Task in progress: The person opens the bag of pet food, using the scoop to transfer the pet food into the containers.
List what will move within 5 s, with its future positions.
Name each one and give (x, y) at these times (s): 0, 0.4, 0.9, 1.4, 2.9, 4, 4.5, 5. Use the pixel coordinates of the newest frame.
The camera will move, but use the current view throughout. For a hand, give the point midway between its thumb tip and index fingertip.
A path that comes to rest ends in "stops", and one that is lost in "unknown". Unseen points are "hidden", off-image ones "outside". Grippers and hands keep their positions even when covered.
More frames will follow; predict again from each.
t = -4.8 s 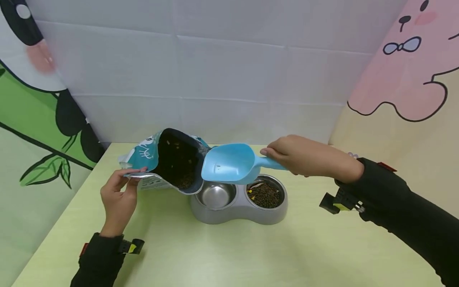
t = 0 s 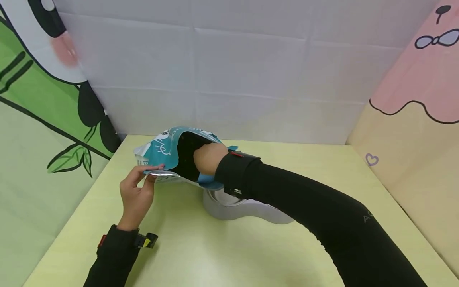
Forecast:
blue plastic scoop: (205, 179) (206, 179) (204, 180) (201, 178) (196, 173) (192, 167) (191, 164) (194, 166)

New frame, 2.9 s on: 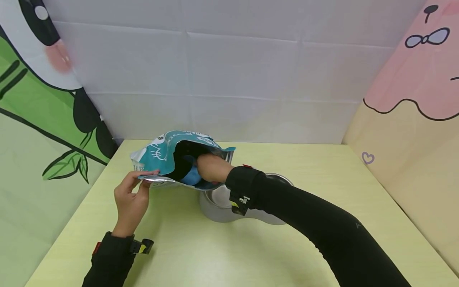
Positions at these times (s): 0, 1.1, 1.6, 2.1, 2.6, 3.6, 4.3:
blue plastic scoop: (191, 175) (187, 169) (186, 167) (189, 169) (192, 167) (195, 165) (195, 164)
right hand: (195, 170) (193, 168) (192, 167) (197, 170) (202, 167) (208, 165) (210, 166)

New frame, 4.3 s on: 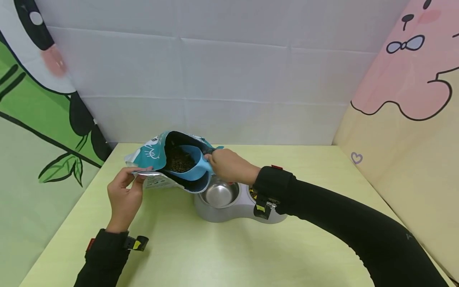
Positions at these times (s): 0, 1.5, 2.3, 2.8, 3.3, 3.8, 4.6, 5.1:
right hand: (205, 165) (214, 160) (218, 161) stops

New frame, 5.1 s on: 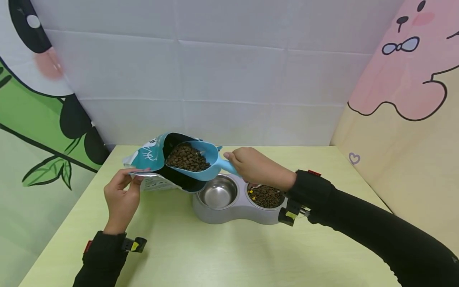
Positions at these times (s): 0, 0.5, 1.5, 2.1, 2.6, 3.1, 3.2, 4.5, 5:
blue plastic scoop: (198, 160) (197, 160) (205, 160) (205, 161) (213, 160) (221, 158) (220, 158) (242, 155) (245, 158)
left hand: (137, 171) (134, 172) (134, 169) (129, 168) stops
right hand: (225, 164) (225, 164) (233, 164) (234, 165) (242, 165) (249, 163) (250, 164) (266, 161) (270, 165)

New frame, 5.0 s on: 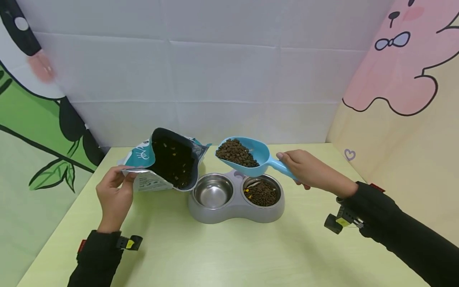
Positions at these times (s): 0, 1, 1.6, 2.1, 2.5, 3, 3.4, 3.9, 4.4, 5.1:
blue plastic scoop: (247, 156) (239, 167) (236, 173) (237, 177) (237, 180) (236, 182) stops
right hand: (271, 162) (263, 173) (257, 177) (257, 177) (255, 179) stops

